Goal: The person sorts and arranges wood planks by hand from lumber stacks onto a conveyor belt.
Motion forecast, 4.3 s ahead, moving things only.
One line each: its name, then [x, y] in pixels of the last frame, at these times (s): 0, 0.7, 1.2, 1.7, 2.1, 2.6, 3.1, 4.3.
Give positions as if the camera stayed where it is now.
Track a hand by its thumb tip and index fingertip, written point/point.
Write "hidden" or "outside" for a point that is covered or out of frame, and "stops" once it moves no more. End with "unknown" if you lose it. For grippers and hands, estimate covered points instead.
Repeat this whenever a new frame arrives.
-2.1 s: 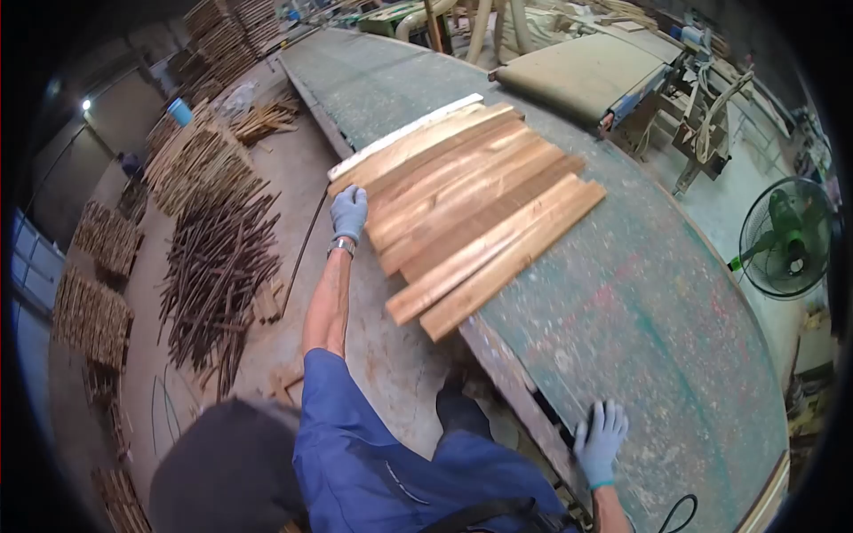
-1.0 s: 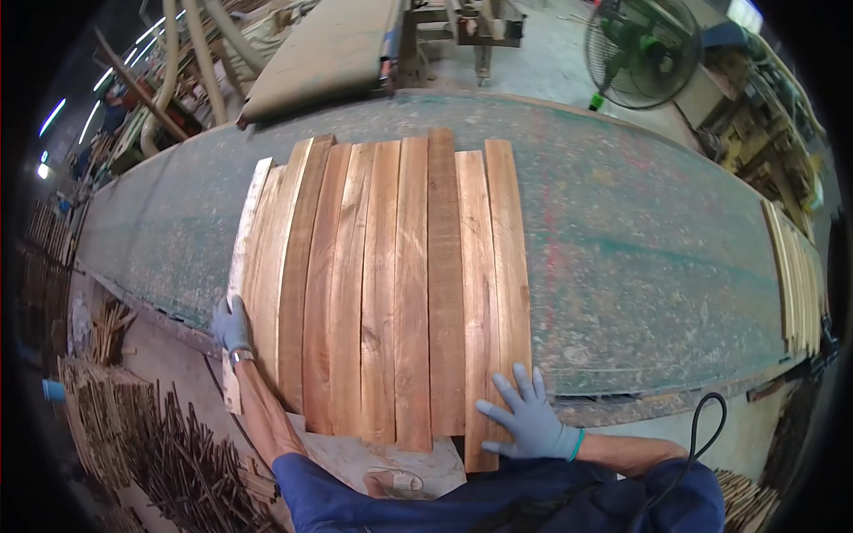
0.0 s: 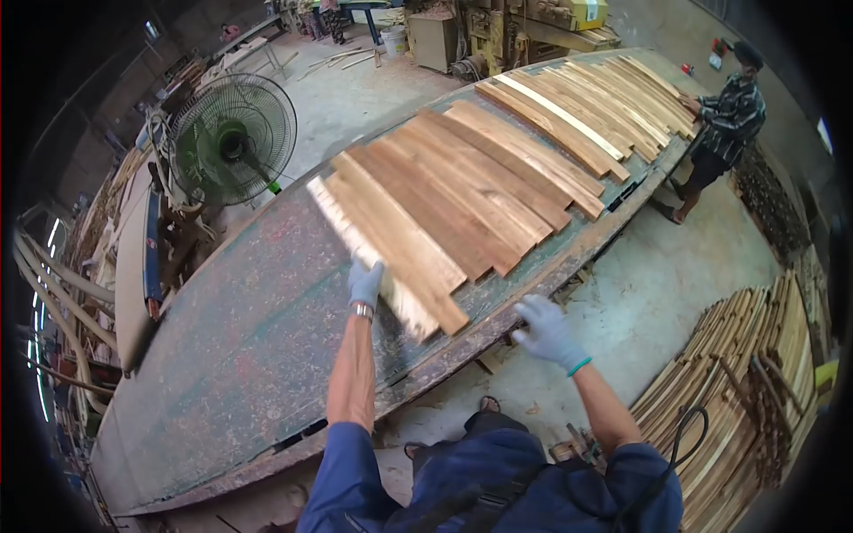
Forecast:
row of reddish-brown wood planks: [446, 207] [480, 160] [488, 175] [517, 143] [517, 143] [517, 143] [517, 143] [508, 153]
plank with one pale face: [560, 116] [560, 116] [560, 116] [560, 116] [560, 116] [602, 89] [596, 106] [579, 124]
orange-brown wood plank: [546, 127] [546, 127] [546, 127] [546, 127] [620, 105] [604, 108] [588, 112] [566, 129]
left hand: [379, 263]/[359, 257] [429, 252]/[416, 244] [458, 218]/[437, 204] [591, 167]/[578, 147] [634, 157]/[624, 144] [631, 155]/[618, 144] [618, 150]/[605, 136] [416, 194]/[410, 210]
right hand: [518, 332]/[520, 304] [470, 251]/[472, 231] [531, 247]/[540, 224] [635, 159]/[647, 158] [630, 168]/[635, 161] [621, 146]/[621, 129] [630, 147]/[634, 136] [647, 186]/[644, 200]

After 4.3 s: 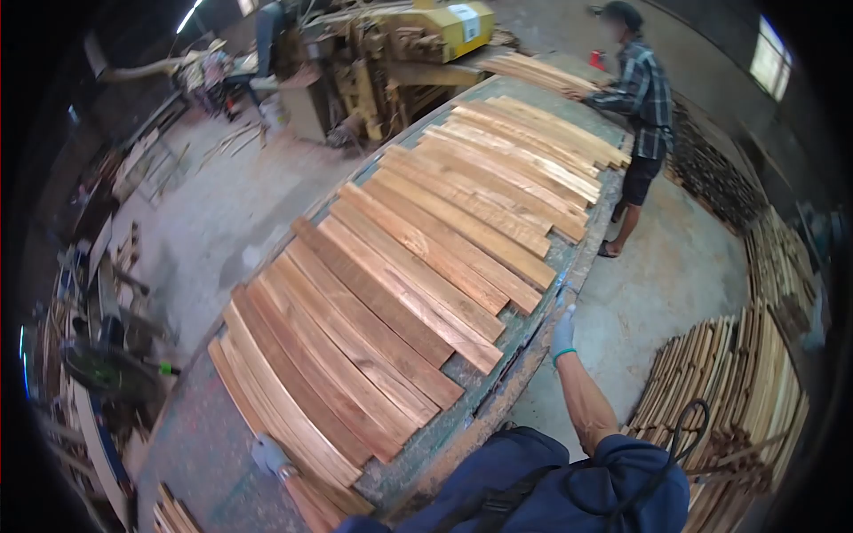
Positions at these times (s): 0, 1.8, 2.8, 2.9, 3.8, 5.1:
row of reddish-brown wood planks: [346, 346] [422, 447] hidden hidden hidden hidden

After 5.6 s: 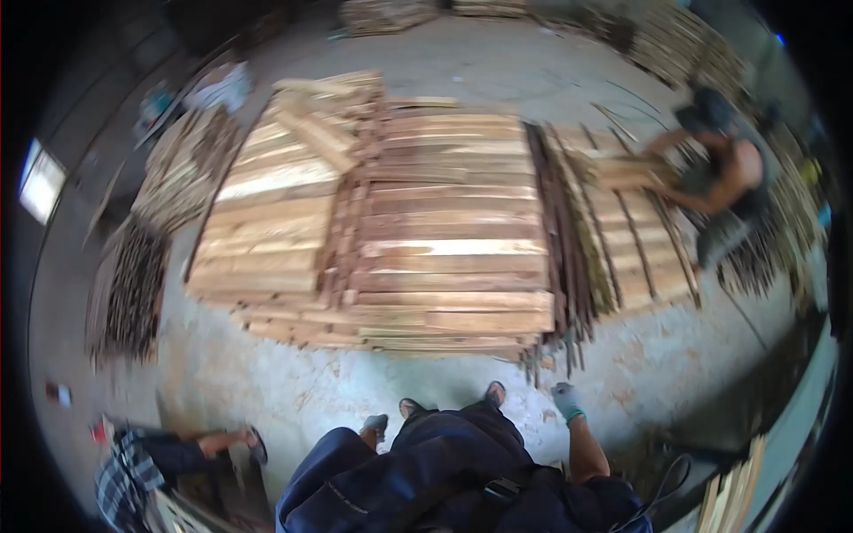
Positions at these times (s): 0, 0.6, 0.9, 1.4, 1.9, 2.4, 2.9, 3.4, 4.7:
dark wooden spacer stick: [224, 180] [224, 180] [224, 180] [237, 191] [261, 236] [557, 190] [540, 216] hidden hidden
left hand: [386, 418]/[385, 424] [287, 379]/[286, 374] [285, 404]/[286, 401] [236, 430]/[239, 430] [224, 361]/[228, 361] [246, 355]/[249, 357] [236, 354]/[235, 348] [225, 385]/[229, 386] [192, 256]/[195, 256]
right hand: [549, 390]/[555, 388] [312, 231]/[317, 221] [217, 264]/[225, 258] [192, 241]/[206, 228] [228, 298]/[240, 303] [511, 335]/[529, 348] [547, 298]/[574, 300] [270, 243]/[277, 227] [209, 215]/[218, 213]

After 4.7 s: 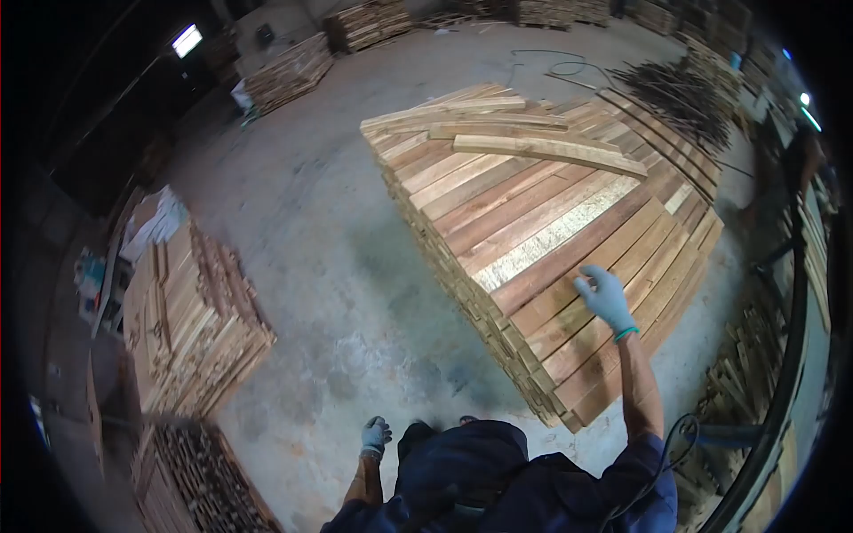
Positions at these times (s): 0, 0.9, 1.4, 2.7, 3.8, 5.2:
bundle of light wood planks: [513, 137] [513, 137] [513, 137] [495, 141] [509, 146] [443, 123]
left hand: [381, 418]/[383, 415] [391, 105]/[396, 87] [323, 27]/outside [411, 114]/[426, 98] [418, 119]/[442, 98] [412, 100]/[418, 103]
right hand: [580, 280]/[584, 271] [494, 136]/[515, 133] [486, 161]/[501, 163] [491, 132]/[516, 135] [497, 148]/[515, 162] [387, 130]/[417, 119]

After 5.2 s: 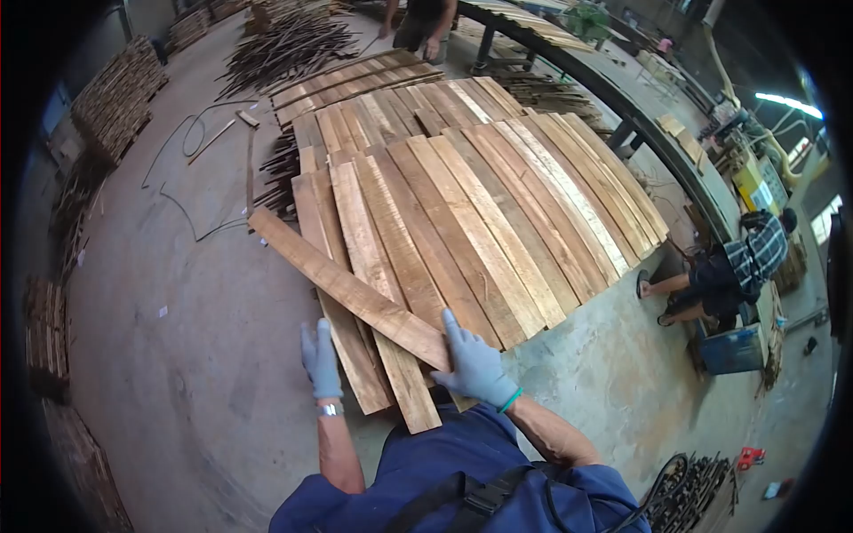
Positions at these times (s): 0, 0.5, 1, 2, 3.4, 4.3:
bundle of light wood planks: [371, 293] [393, 278] [426, 267] [435, 256] [408, 262] [515, 265]
left hand: [325, 325]/[314, 321] [361, 291]/[354, 304] [405, 295]/[360, 281] [344, 277]/[350, 278] [345, 295]/[368, 292] unknown
right hand: [438, 375]/[451, 311] [451, 348]/[458, 314] [571, 303]/[567, 311] [519, 363]/[518, 336] [461, 254]/[443, 260] [546, 279]/[516, 282]

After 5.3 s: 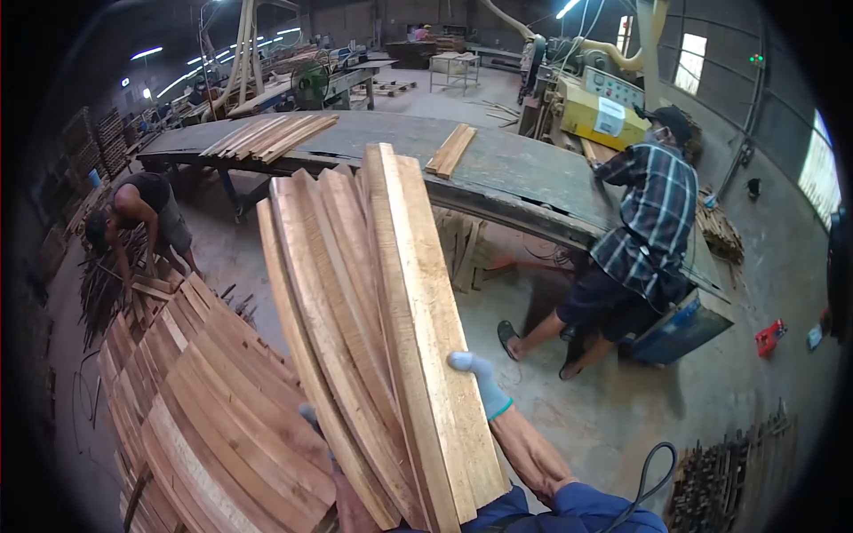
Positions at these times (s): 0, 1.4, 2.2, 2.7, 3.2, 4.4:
bundle of light wood planks: [380, 340] [373, 132] [395, 142] [397, 142] [408, 146] [417, 149]
right hand: [454, 359]/[423, 352] [369, 128]/[389, 123] [440, 163]/[450, 157] [407, 140]/[422, 144] [429, 153]/[431, 147] [439, 148]/[457, 143]

